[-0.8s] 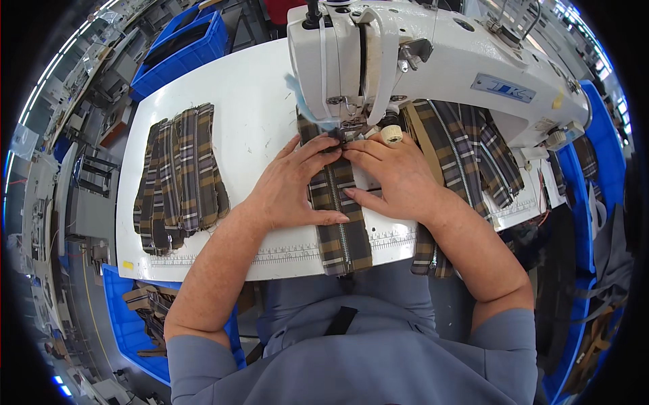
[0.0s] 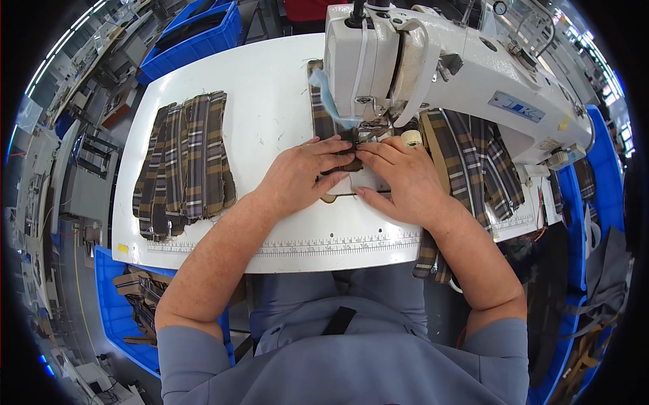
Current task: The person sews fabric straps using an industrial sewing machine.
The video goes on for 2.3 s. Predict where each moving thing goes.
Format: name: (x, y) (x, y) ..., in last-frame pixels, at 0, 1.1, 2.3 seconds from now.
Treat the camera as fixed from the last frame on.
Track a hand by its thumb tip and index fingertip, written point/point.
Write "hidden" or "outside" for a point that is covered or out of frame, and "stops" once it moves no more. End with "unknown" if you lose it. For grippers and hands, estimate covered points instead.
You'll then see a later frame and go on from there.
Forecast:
plaid zippered fabric strap: (328, 119) (229, 147) (225, 129)
stack of plaid fabric straps: (184, 165) (184, 165) (226, 142)
left hand: (343, 181)/(348, 158) (248, 210)/(254, 197) (221, 145)/(211, 119)
right hand: (362, 190)/(364, 158) (376, 175)/(367, 150) (229, 150)/(249, 115)

